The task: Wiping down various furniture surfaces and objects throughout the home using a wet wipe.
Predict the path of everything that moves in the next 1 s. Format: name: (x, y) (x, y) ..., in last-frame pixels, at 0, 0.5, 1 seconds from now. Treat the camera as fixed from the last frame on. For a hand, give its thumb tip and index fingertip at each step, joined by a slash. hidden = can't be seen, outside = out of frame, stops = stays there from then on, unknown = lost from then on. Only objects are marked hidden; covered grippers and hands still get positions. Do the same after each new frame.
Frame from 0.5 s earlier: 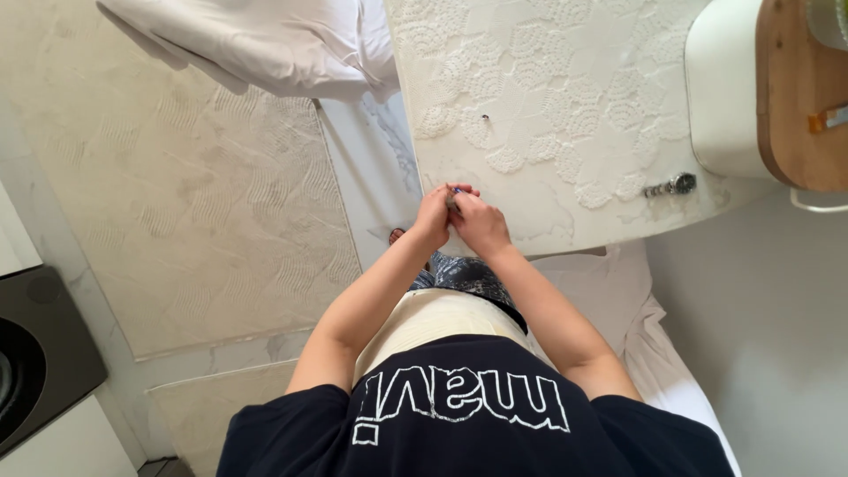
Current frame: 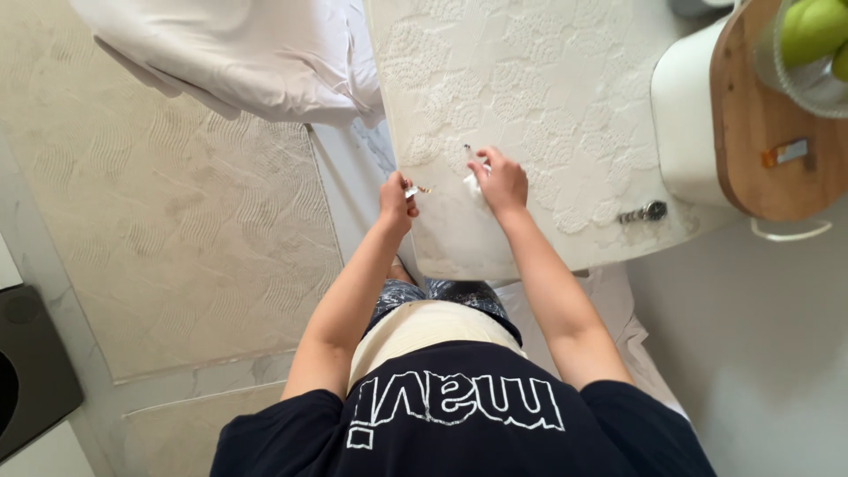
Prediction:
white wet wipe: (473, 183) (380, 224) (273, 271)
small white and dark items (bunch): (413, 192) (402, 216) (244, 197)
left hand: (405, 180)/(407, 187) (403, 187)/(402, 199) (238, 190)/(234, 208)
right hand: (466, 168)/(475, 159) (407, 209)/(409, 203) (244, 242)/(250, 231)

